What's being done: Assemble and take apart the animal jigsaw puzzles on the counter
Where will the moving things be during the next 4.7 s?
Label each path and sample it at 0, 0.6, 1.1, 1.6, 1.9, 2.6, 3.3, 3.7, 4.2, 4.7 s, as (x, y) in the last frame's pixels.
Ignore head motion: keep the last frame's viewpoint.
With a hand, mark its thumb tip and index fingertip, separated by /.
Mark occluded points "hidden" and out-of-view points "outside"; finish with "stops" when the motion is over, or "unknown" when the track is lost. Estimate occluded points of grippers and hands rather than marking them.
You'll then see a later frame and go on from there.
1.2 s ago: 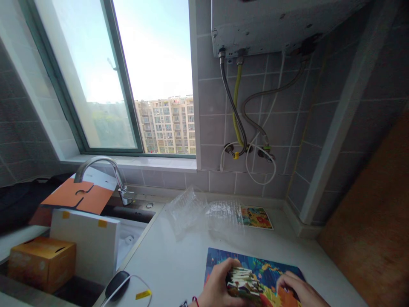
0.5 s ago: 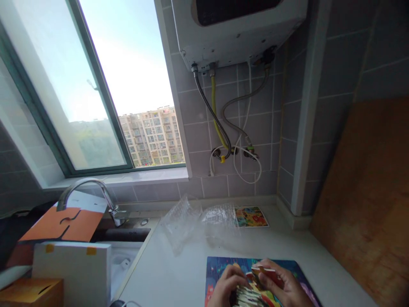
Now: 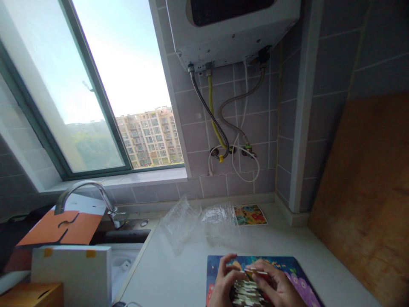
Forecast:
stack of yellow-green puzzle pieces: (247, 292) (248, 293) (250, 295) (240, 277) (233, 266) (233, 268) (243, 287) (249, 297) (248, 291) (232, 264)
left hand: (249, 295)/(249, 285) outside/(247, 275) outside/(248, 271) (250, 297)/(240, 268) (240, 277)/(231, 262) (240, 276)/(232, 262) outside/(239, 274) outside/(248, 282) outside/(248, 281) (239, 281)/(230, 255)
right hand: (252, 273)/(245, 274) (257, 263)/(245, 270) (251, 281)/(239, 275) (265, 281)/(259, 263) outside/(251, 277) outside/(256, 288) (259, 272)/(254, 267) (253, 270)/(248, 265) (259, 262)/(248, 265) outside/(240, 283)

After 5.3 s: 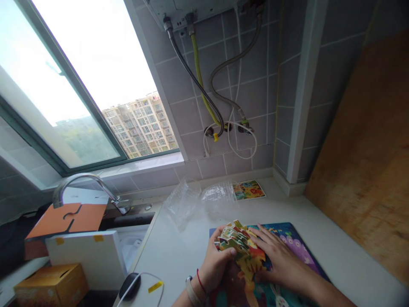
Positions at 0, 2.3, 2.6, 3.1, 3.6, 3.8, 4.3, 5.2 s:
stack of yellow-green puzzle pieces: (235, 239) (240, 247) (243, 250) (248, 255) (247, 257) (247, 259) (246, 260) (251, 261)
left hand: (236, 251)/(232, 230) (252, 275)/(240, 241) (256, 281)/(244, 244) (264, 292)/(252, 244) (259, 287)/(242, 231) (260, 287)/(244, 232) (260, 289)/(243, 230) (265, 295)/(245, 231)

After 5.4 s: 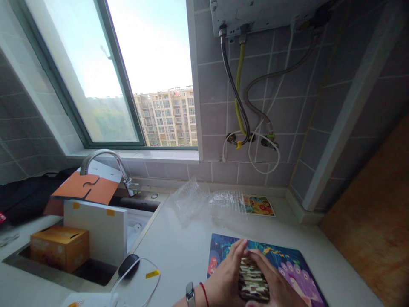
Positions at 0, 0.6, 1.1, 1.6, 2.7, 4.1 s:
stack of yellow-green puzzle pieces: (252, 278) (254, 276) (270, 250) (287, 240) (272, 245) (316, 241)
left hand: outside/(246, 241) outside/(244, 241) (243, 264)/(236, 230) (215, 225)/(226, 227) (210, 221)/(221, 228) (231, 248)/(231, 245)
right hand: outside/(241, 253) (249, 304)/(242, 257) (262, 258)/(265, 236) (292, 235)/(287, 236) (266, 255)/(272, 235) (307, 225)/(318, 226)

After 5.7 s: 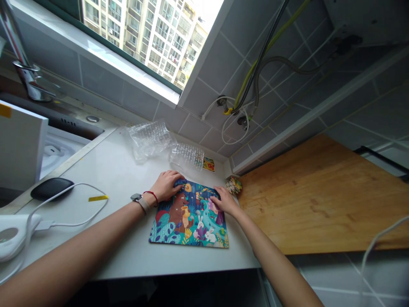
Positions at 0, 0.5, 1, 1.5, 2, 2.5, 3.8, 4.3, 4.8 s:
blue and purple puzzle pieces: hidden hidden hidden (221, 197) (221, 197) (225, 197) (243, 177) (223, 178) (211, 176)
right hand: (211, 197)/(211, 187) (212, 198)/(215, 189) (212, 199)/(217, 191) (213, 196)/(217, 189) (216, 195)/(217, 193) (224, 189)/(224, 186) (248, 172)/(248, 165) (232, 170)/(234, 165) (222, 167)/(220, 163)

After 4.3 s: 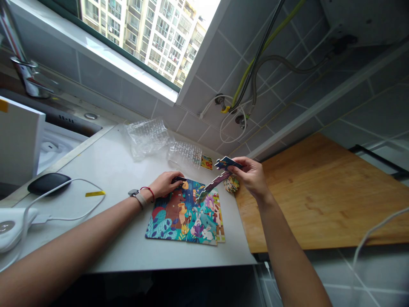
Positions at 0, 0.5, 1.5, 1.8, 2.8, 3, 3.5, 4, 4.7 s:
blue and purple puzzle pieces: (219, 175) (208, 172) (206, 167) (206, 168) (193, 165) (189, 169) (194, 170) (183, 172) (184, 175)
left hand: (183, 181)/(184, 181) (182, 183)/(184, 178) (185, 171)/(184, 169) (183, 167)/(185, 169) (188, 182)/(188, 174) (187, 177)/(188, 173) (187, 174)/(187, 174) (178, 162)/(189, 172) (190, 180)/(189, 182)
right hand: (228, 167)/(230, 162) (218, 164)/(217, 159) (219, 157)/(218, 152) (218, 156)/(217, 151) (201, 156)/(201, 153) (197, 163)/(196, 160) (203, 158)/(202, 154) (189, 161)/(189, 161) (190, 161)/(191, 161)

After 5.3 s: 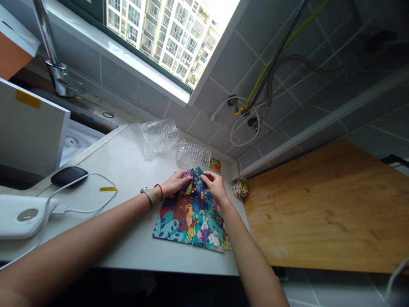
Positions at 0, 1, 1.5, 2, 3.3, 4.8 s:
left hand: (195, 178)/(195, 177) (196, 179)/(194, 177) (190, 181)/(190, 178) (191, 173)/(193, 170) (194, 173)/(196, 173) (192, 190)/(197, 180)
right hand: (200, 175)/(200, 175) (202, 172)/(204, 172) (189, 171)/(191, 173) (189, 181)/(193, 181) (196, 187)/(192, 189) (197, 188)/(199, 175)

